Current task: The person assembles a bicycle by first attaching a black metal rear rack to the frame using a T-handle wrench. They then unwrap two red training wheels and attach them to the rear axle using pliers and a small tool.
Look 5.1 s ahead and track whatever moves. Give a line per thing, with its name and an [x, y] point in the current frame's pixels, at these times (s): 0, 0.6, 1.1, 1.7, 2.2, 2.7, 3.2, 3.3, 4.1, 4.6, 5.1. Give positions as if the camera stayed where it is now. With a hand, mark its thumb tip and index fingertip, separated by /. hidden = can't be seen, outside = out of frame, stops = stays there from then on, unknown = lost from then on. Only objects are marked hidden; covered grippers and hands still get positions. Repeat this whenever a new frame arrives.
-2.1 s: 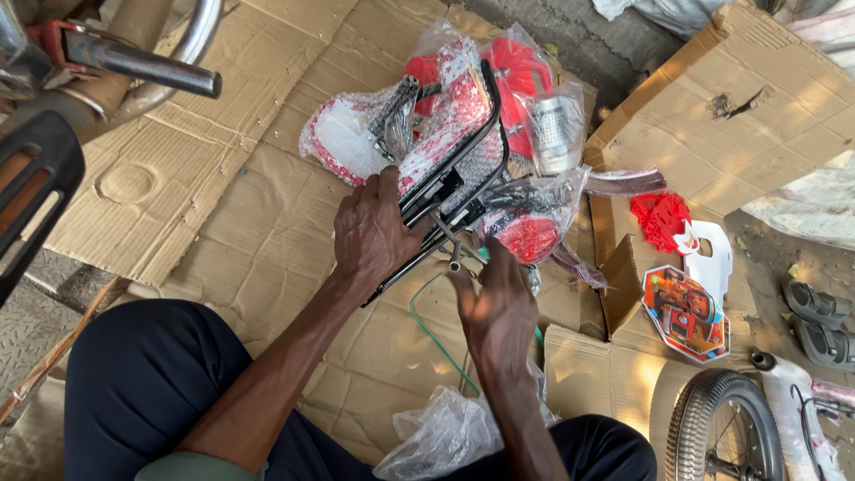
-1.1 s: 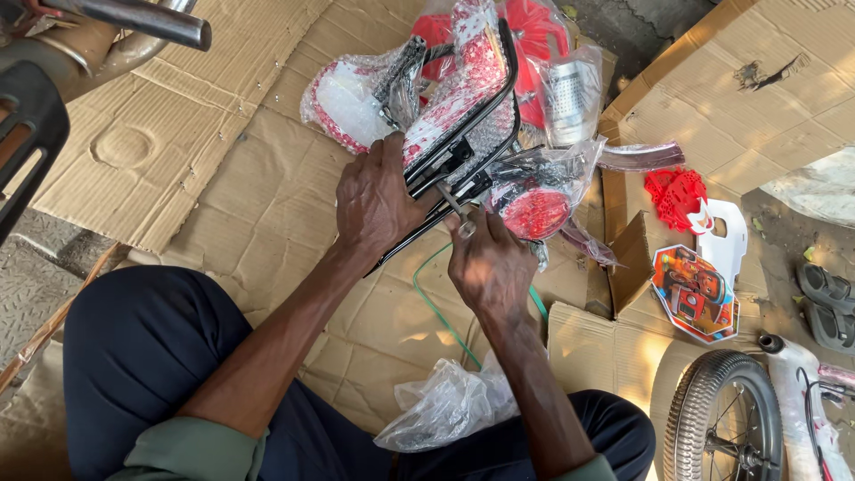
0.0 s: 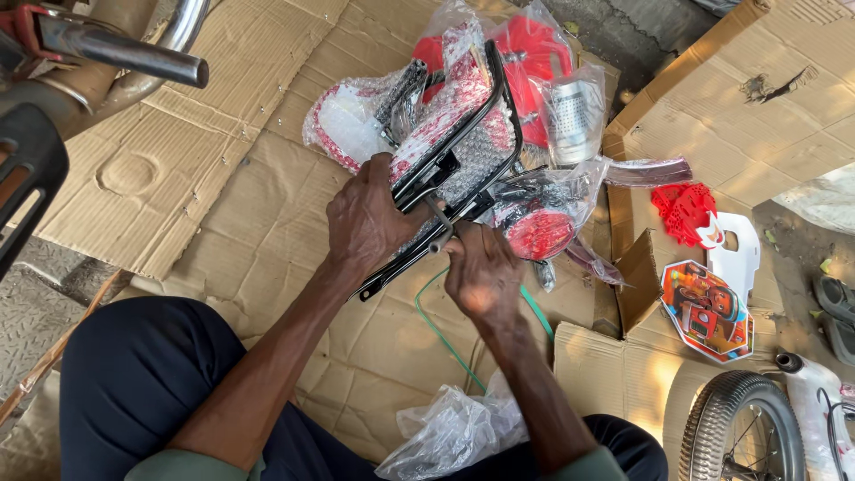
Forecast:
black rear rack with bubble-wrapped seat: [454, 150] [475, 159] [462, 147] [487, 141] [477, 141] [535, 174] outside outside [766, 166] [787, 187] [721, 213]
Y-shaped socket wrench: [448, 230] [457, 233] [443, 258] [455, 219] [445, 228] [423, 335] stops
long plastic-wrapped maroon mudguard: [639, 172] [639, 172] [639, 172] [639, 172] [639, 172] [639, 172] [639, 172] [639, 172] [666, 144] [572, 160] [382, 191]
left hand: [438, 205]/[390, 169] [438, 202]/[395, 171] [431, 217]/[395, 165] [432, 209]/[396, 165] [428, 205]/[397, 159] [442, 197]/[425, 177] [594, 257]/[592, 246] [608, 238]/[614, 222] [646, 154]/[643, 147] [584, 160]/[574, 161] [382, 188]/[374, 201]
right hand: [454, 238]/[457, 230] [489, 246]/[471, 249] [433, 224]/[456, 234] [438, 212]/[442, 230] [461, 231]/[448, 244] [470, 315]/[485, 273] [710, 348]/[754, 325] [771, 349]/[842, 348] [663, 274]/[724, 249] [683, 275]/[734, 258] [608, 278]/[636, 250]

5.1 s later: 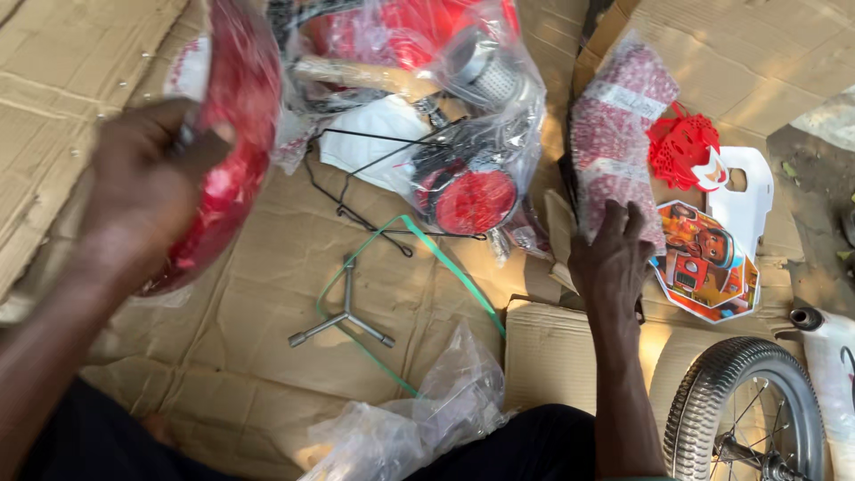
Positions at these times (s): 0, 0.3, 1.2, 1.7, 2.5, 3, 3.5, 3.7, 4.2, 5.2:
black rear rack with bubble-wrapped seat: [615, 154] [551, 219] stops
long plastic-wrapped maroon mudguard: [238, 140] [239, 191] [206, 193] stops
clear plastic wheel bag: [474, 174] [474, 174] [371, 265] [379, 246] [363, 252] [362, 250] [397, 236] [397, 215] [348, 248] [304, 188]
red training wheel: hidden hidden hidden hidden hidden hidden hidden [381, 196] [322, 266] [172, 291]
red training wheel: hidden hidden hidden hidden hidden hidden hidden [432, 246] [387, 236] [337, 234]
left hand: [231, 137]/[231, 152] [248, 230]/[236, 221] [343, 214]/[343, 209] [366, 222]/[348, 213] [377, 225]/[373, 230] [378, 244]/[382, 248] [339, 235]/[344, 241] [338, 207]/[344, 217] [330, 162]/[340, 177] [252, 101]/[293, 115]
right hand: [576, 240]/[612, 206] [529, 169]/[546, 178] [415, 179]/[421, 161] [412, 238]/[411, 224] [378, 238]/[380, 232] [418, 227]/[422, 213] [469, 199]/[467, 193] [451, 187]/[434, 171] [383, 278]/[378, 259] [482, 139]/[475, 135]

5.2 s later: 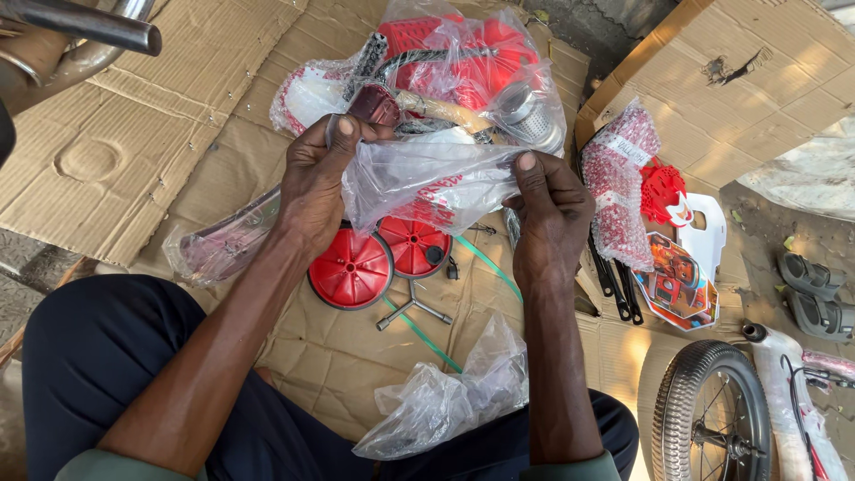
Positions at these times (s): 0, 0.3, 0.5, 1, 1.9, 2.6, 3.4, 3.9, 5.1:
clear plastic wheel bag: [427, 184] [429, 243] [465, 277] [473, 385] stops
red training wheel: [350, 266] [350, 266] [350, 266] [338, 238] [346, 184] [322, 173] [325, 204] stops
red training wheel: [413, 238] [413, 238] [413, 238] [413, 238] [406, 235] [505, 234] [500, 269] stops
small clear hardware packet: hidden hidden hidden hidden hidden [380, 227] [389, 218] [430, 237] [419, 249]
left hand: [345, 123]/[367, 137] [392, 178]/[430, 160] [378, 168]/[394, 162] [371, 284]/[350, 191] [321, 157]/[333, 151] [298, 144]/[303, 142] [312, 156]/[307, 188] [420, 225]/[408, 229] [412, 236]/[425, 230]
right hand: [528, 158]/[516, 157] [399, 266]/[419, 198] [492, 263]/[516, 230] [467, 348]/[499, 388] [383, 279]/[439, 200] [479, 251]/[529, 213] [397, 212]/[398, 207] [447, 237]/[446, 231] [532, 229]/[533, 222]

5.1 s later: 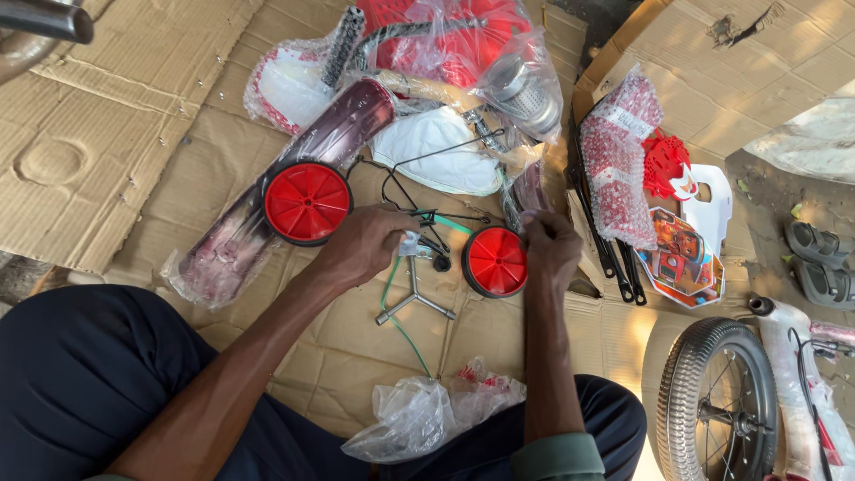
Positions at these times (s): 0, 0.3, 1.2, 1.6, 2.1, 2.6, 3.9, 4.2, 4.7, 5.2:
red training wheel: [307, 202] [307, 202] [318, 203] [319, 193] [333, 146] [369, 182] [356, 162] [387, 181] [394, 203] [378, 174]
small clear hardware packet: [410, 244] [428, 250] [273, 333] stops
black training wheel bracket: [427, 238] [427, 238] [427, 238] [394, 237] [421, 218] [368, 224] [280, 255] [294, 263] [282, 278] hidden
left hand: [402, 231]/[416, 225] [408, 247]/[408, 245] [342, 179]/[329, 163] [357, 243]/[320, 152] [283, 127]/[326, 111] [334, 148]/[370, 143] [360, 149]/[354, 175] [369, 158]/[374, 174] [392, 181]/[390, 197] [371, 199]/[362, 174]
right hand: [529, 219]/[530, 212] [455, 251]/[453, 245] [349, 280]/[345, 272] [420, 244]/[428, 236] [431, 237]/[446, 217] [396, 238]/[403, 223] [428, 275]/[428, 270] [436, 233]/[432, 230] [407, 204]/[413, 198] [444, 244]/[440, 238]

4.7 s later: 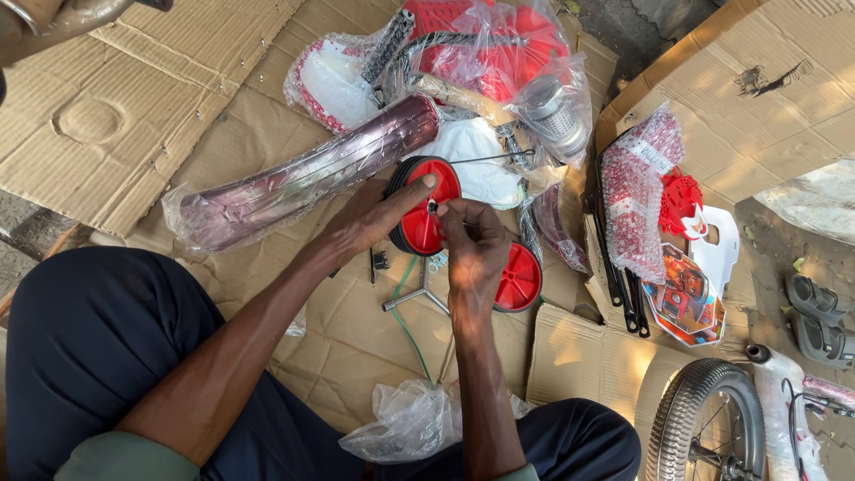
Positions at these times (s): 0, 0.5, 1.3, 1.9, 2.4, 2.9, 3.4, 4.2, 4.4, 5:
red training wheel: [426, 206] [412, 175] [398, 161] [375, 136] [420, 187] [436, 206] [433, 210] [428, 225] stops
black training wheel bracket: [339, 267] hidden hidden hidden [314, 205] [329, 211] [322, 213] [323, 219] stops
small metal nut: hidden hidden hidden hidden [457, 240] [441, 216] [436, 221] [433, 230] stops
left hand: [431, 184]/[422, 200] [404, 199]/[396, 173] [395, 172]/[389, 168] [383, 144]/[376, 138] [411, 199]/[404, 185] [429, 229]/[420, 198] [432, 232]/[417, 208] [419, 233]/[401, 226] [419, 233]/[400, 226] [422, 234]/[407, 227]
right hand: [440, 208]/[445, 203] [463, 252]/[460, 245] [470, 264]/[470, 259] [437, 252]/[442, 260] [466, 239]/[465, 221] [452, 214]/[450, 207] [447, 219]/[443, 211] [445, 226]/[441, 217] [444, 229]/[440, 219] [438, 228]/[435, 213]

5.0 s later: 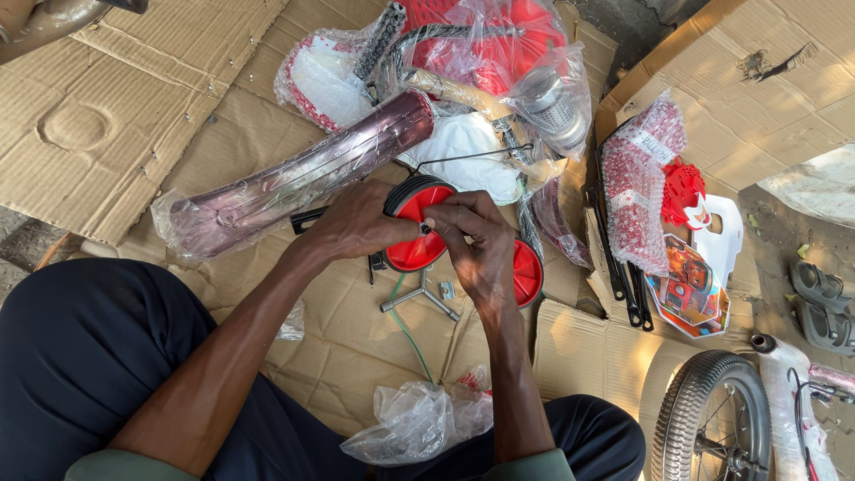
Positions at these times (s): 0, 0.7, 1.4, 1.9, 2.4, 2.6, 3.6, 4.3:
red training wheel: [421, 224] [422, 222] [406, 194] [402, 190] [410, 186] [417, 192] [406, 181] [394, 172]
black training wheel bracket: [313, 219] [315, 227] [341, 238] [359, 246] [361, 236] [369, 243] [355, 236] hidden
small metal nut: [425, 228] [426, 224] [410, 197] [405, 191] [416, 190] [422, 198] [411, 185] [399, 176]
metal pliers: hidden hidden hidden hidden outside outside outside [415, 321]
left hand: [418, 232]/[403, 224] [414, 235]/[414, 219] [408, 197]/[403, 190] [395, 188]/[396, 175] [405, 191]/[392, 170] [417, 192]/[405, 174] [404, 182]/[385, 168] [393, 176]/[395, 168]
right hand: [434, 224]/[431, 209] [440, 226]/[429, 212] [551, 321]/[572, 293] outside outside outside outside [436, 365]/[425, 320]

